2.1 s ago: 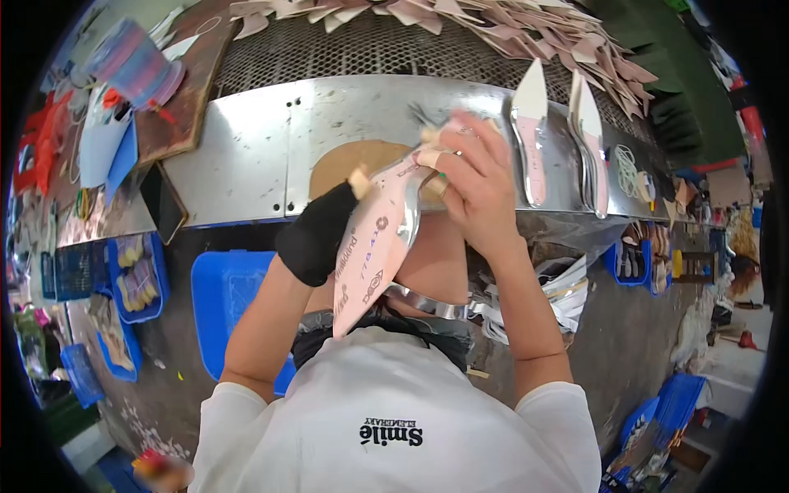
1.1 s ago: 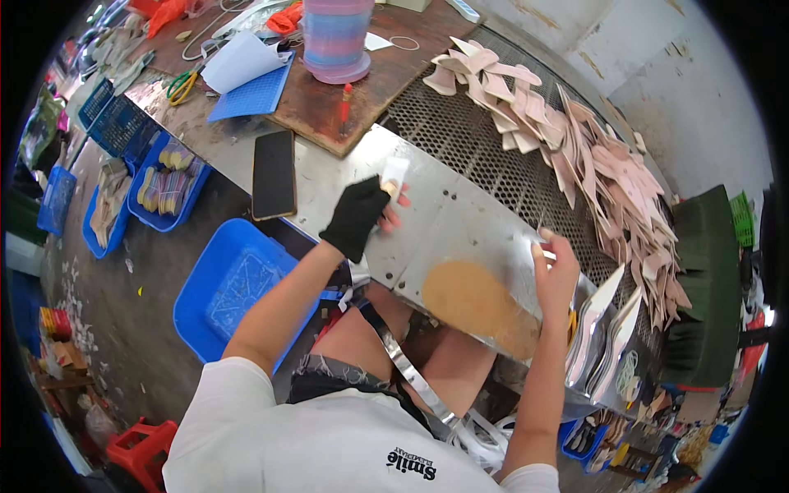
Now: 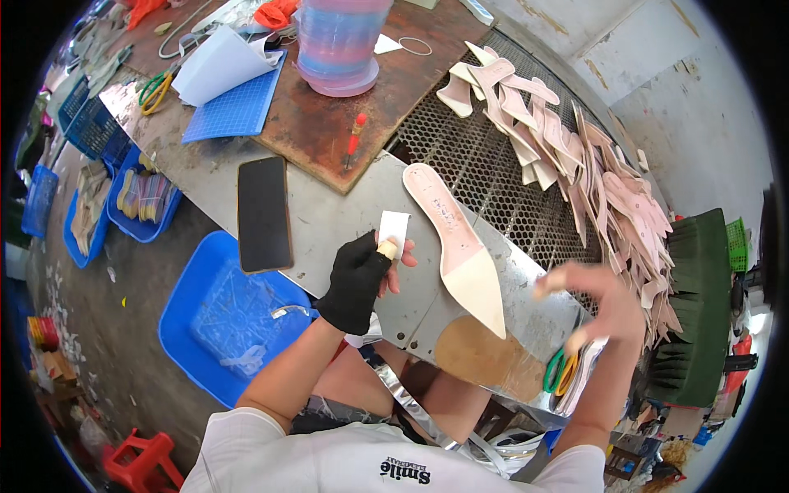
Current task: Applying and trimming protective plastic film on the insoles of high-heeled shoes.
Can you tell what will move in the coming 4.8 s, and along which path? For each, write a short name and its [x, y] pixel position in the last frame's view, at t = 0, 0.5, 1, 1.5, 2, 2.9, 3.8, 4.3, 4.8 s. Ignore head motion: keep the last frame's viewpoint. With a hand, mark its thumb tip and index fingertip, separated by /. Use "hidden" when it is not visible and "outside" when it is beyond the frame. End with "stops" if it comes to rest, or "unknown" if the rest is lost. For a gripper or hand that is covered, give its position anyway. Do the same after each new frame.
pink and cream pointed insole: [456, 250] [456, 250] [456, 250] [456, 250] [456, 250] [456, 250] [481, 354] [487, 333] [486, 339]
pink and cream pointed insole: hidden [496, 88] [535, 267] stops
silver film strip with white backing: [392, 234] [397, 237] [499, 348] [494, 427] [412, 432] [510, 423] [498, 420] [502, 413] [493, 395]
left hand: [390, 241]/[407, 247] [395, 244]/[410, 250] [494, 350]/[492, 363] [497, 385]/[511, 357] unknown
right hand: [562, 341]/[548, 293] [502, 118]/[504, 117] [593, 348]/[597, 335] [560, 387]/[539, 394] [398, 460]/[389, 451] [528, 419]/[530, 400] [506, 403]/[503, 399] [546, 378]/[545, 367] [514, 337]/[515, 328]

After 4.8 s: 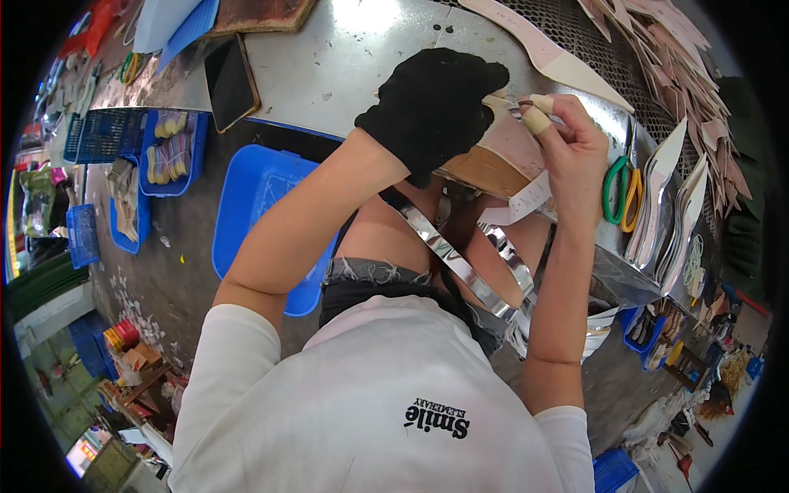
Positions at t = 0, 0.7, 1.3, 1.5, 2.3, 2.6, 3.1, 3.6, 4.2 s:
pink and cream pointed insole: [509, 142] [502, 137] [506, 146] [503, 144] [517, 159] [518, 161] [539, 179] [521, 252] [504, 211]
silver film strip with white backing: [524, 201] [516, 213] [551, 207] [546, 218] [530, 237] [564, 177] [565, 190] [588, 252] [619, 177]
left hand: [483, 110]/[494, 76] [481, 112]/[492, 77] [488, 118]/[514, 109] [491, 117]/[512, 116] [511, 135]/[540, 125] [523, 154]/[547, 144] [540, 177]/[562, 164] [508, 285]/[467, 246] [548, 234]/[501, 248]
right hand: [528, 110]/[526, 98] [531, 121]/[532, 108] [548, 147]/[551, 141] [557, 150]/[562, 141] [557, 163]/[558, 151] [579, 198]/[583, 190] [582, 204]/[588, 196] [621, 245]/[617, 267] [607, 279]/[611, 253]

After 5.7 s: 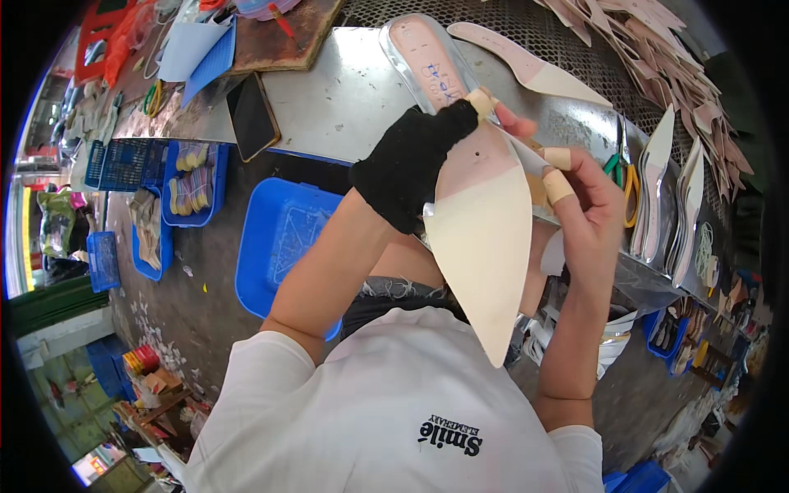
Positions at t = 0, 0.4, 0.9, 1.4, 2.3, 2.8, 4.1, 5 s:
pink and cream pointed insole: [469, 185] [473, 173] [434, 208] [483, 177] [494, 196] [528, 174] [489, 231] [522, 183]
green and yellow handled scissors: [623, 175] [623, 175] [617, 170] [529, 312] [597, 192] stops
silver film strip with white backing: [524, 150] [527, 164] [509, 175] [509, 116] [521, 127] [575, 136] [525, 242] [548, 192]
left hand: [478, 95]/[504, 116] [473, 106]/[497, 114] [422, 109]/[473, 140] [424, 100]/[471, 104] [534, 151]/[541, 153] [518, 187]/[511, 181] [535, 227]/[503, 219] [545, 170]/[550, 136]
right hand: [542, 181]/[539, 156] [547, 179]/[537, 163] [618, 193]/[628, 185] [502, 276]/[527, 252] [539, 191]/[545, 202] [559, 189]/[559, 186] [569, 173]/[572, 133] [584, 127]/[596, 105]

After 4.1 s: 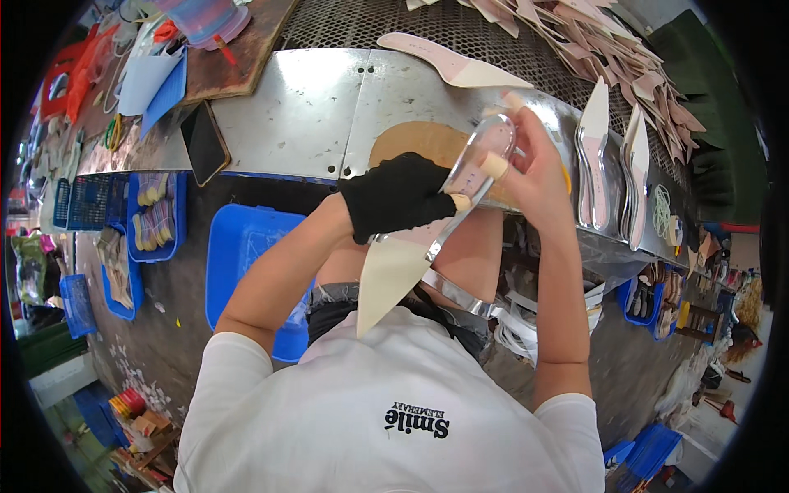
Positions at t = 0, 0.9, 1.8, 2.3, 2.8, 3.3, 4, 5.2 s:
pink and cream pointed insole: [432, 224] [458, 174] [461, 164] [440, 172] [443, 151] [437, 175] [598, 148] [598, 148]
silver film strip with white backing: [454, 222] [466, 172] [463, 142] [443, 136] [464, 124] [475, 153] hidden hidden
silver film strip with white backing: hidden hidden hidden hidden hidden hidden [407, 126] [326, 89]
left hand: [462, 207]/[433, 206] [459, 152]/[464, 122] [449, 200]/[447, 175] [423, 207]/[431, 175] [432, 148]/[437, 146] [426, 137]/[444, 139] [387, 102]/[397, 108] outside
right hand: [479, 150]/[483, 115] [487, 105]/[500, 84] [491, 89]/[521, 73] [520, 71]/[510, 85] [509, 102]/[494, 108] [505, 149]/[520, 121] [546, 174]/[561, 158] [391, 205]/[395, 214]

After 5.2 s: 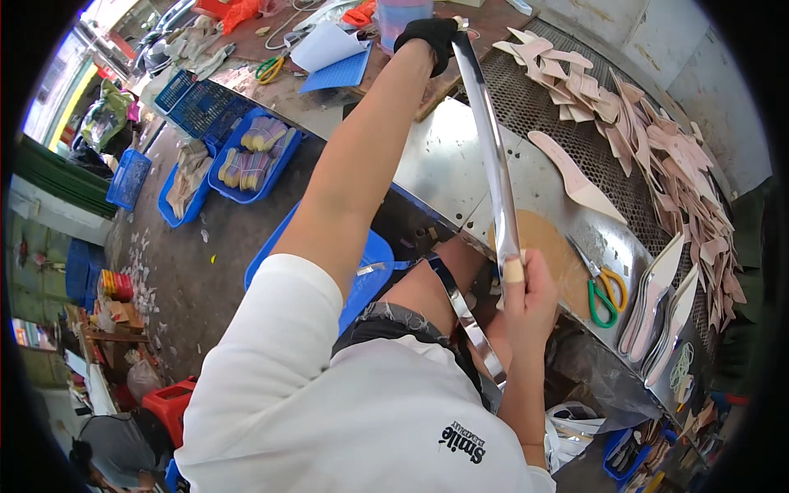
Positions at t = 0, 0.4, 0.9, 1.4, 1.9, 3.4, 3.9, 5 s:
pink and cream pointed insole: [576, 180] [576, 180] [575, 172] [516, 201] [543, 221] [549, 243] [548, 246] [561, 277]
silver film strip with white backing: [493, 154] [506, 205] [561, 323] [572, 308] [540, 298] [552, 283] [536, 280] [578, 288]
left hand: [446, 15]/[448, 16] [518, 89]/[528, 93] [580, 215]/[591, 190] [486, 69]/[516, 160] [532, 189]/[548, 168] [539, 216]/[556, 207] [541, 231]/[560, 229] [551, 269]/[569, 262]
right hand: [508, 261]/[505, 269] [523, 353]/[534, 335] [591, 281]/[580, 280] [624, 262]/[613, 250] [565, 273]/[568, 263] [565, 229]/[566, 223] [561, 249]/[567, 246] [580, 296]/[586, 291]

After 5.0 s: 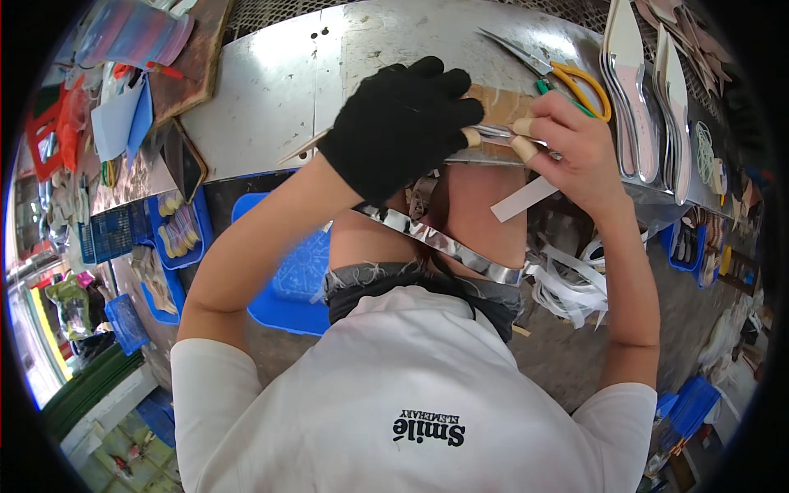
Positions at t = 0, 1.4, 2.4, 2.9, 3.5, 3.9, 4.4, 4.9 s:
pink and cream pointed insole: [472, 142] [342, 179] [357, 156] [360, 158] [346, 194] [340, 199] [388, 243] [384, 197]
green and yellow handled scissors: [557, 79] [557, 79] [557, 79] [557, 79] [543, 80] [528, 143] [456, 282] [516, 124]
silver film strip with white backing: [512, 138] [423, 70] [372, 52] [401, 105] [400, 152] [365, 117] [419, 174] [396, 150]
left hand: [453, 137]/[472, 113] [334, 142]/[379, 154] [375, 118]/[406, 72] [310, 66]/[354, 70] [323, 123]/[344, 100] [291, 138]/[322, 126] [344, 175]/[364, 167] [365, 132]/[386, 133]
right hand: [523, 145]/[529, 134] [442, 166]/[471, 157] [400, 122]/[399, 105] [433, 130]/[422, 119] [565, 96]/[570, 73] [538, 174]/[540, 148] [432, 287]/[463, 255] [529, 141]/[537, 126]

